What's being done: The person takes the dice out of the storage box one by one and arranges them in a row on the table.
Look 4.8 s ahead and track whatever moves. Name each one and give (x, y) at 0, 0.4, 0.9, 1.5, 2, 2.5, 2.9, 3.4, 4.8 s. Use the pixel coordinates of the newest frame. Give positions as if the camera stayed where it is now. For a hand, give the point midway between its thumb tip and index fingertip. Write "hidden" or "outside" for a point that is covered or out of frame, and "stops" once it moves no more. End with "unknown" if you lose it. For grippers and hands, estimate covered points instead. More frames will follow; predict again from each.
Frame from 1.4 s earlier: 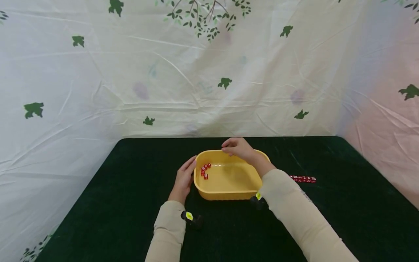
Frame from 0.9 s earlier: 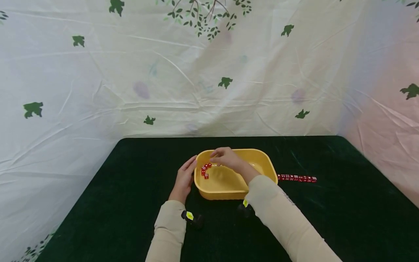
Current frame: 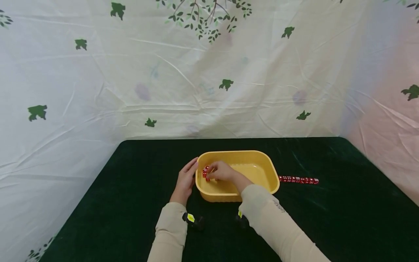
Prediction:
red die with white dots: (208, 178) (208, 178) (208, 178) (208, 177) (211, 172) (223, 161) (240, 153) (263, 149) (316, 169)
right hand: (208, 175) (208, 176) (207, 178) (208, 177) (211, 172) (222, 162) (240, 154) (263, 148) (319, 167)

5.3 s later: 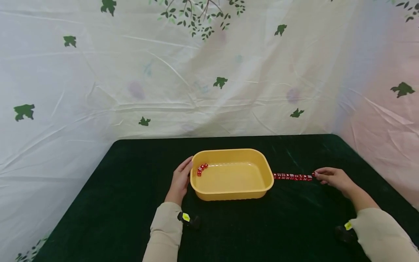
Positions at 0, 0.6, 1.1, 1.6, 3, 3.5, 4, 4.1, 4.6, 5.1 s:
right hand: (316, 173) (315, 177) (314, 176) (316, 172) (266, 139) (246, 145) (230, 152) (227, 154) (210, 162) (202, 168)

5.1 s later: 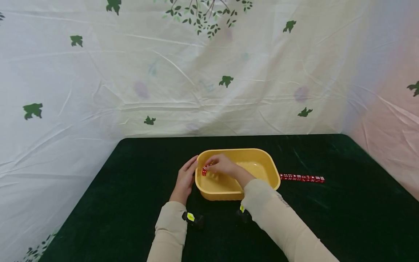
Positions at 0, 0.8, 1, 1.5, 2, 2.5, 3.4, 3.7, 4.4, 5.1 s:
red die with white dots: (204, 173) (204, 174) (205, 175) (206, 177) (207, 176) (211, 174) (235, 151) (253, 145) (292, 147) (321, 166)
right hand: (206, 167) (204, 172) (205, 173) (207, 177) (207, 177) (210, 173) (236, 151) (252, 144) (292, 145) (323, 163)

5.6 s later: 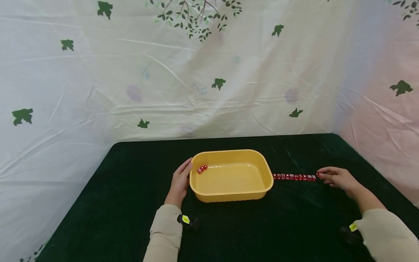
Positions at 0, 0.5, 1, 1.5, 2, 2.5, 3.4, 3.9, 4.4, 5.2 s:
right hand: (320, 173) (319, 175) (317, 175) (319, 174) (319, 161) (299, 138) (246, 129) (219, 139) (205, 152) (197, 165)

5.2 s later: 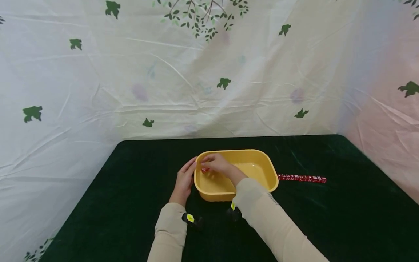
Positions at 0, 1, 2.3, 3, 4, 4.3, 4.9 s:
red die with white dots: (204, 171) (204, 171) (205, 171) (212, 157) (254, 140) (272, 140) (310, 156)
right hand: (202, 164) (203, 170) (203, 171) (211, 158) (254, 142) (271, 142) (309, 156)

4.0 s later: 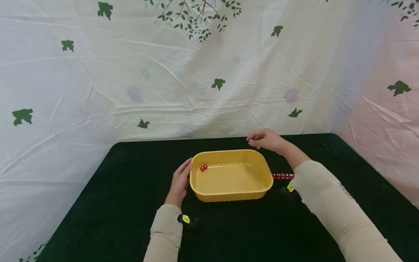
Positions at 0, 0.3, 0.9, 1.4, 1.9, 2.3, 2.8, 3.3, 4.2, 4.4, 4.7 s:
red die with white dots: (249, 140) (266, 140) (303, 155) (320, 169) (323, 176) (322, 177) (323, 178) stops
right hand: (248, 142) (266, 142) (302, 154) (319, 167) (322, 174) (321, 175) (320, 177) (324, 168) (292, 136) (280, 131) (263, 129)

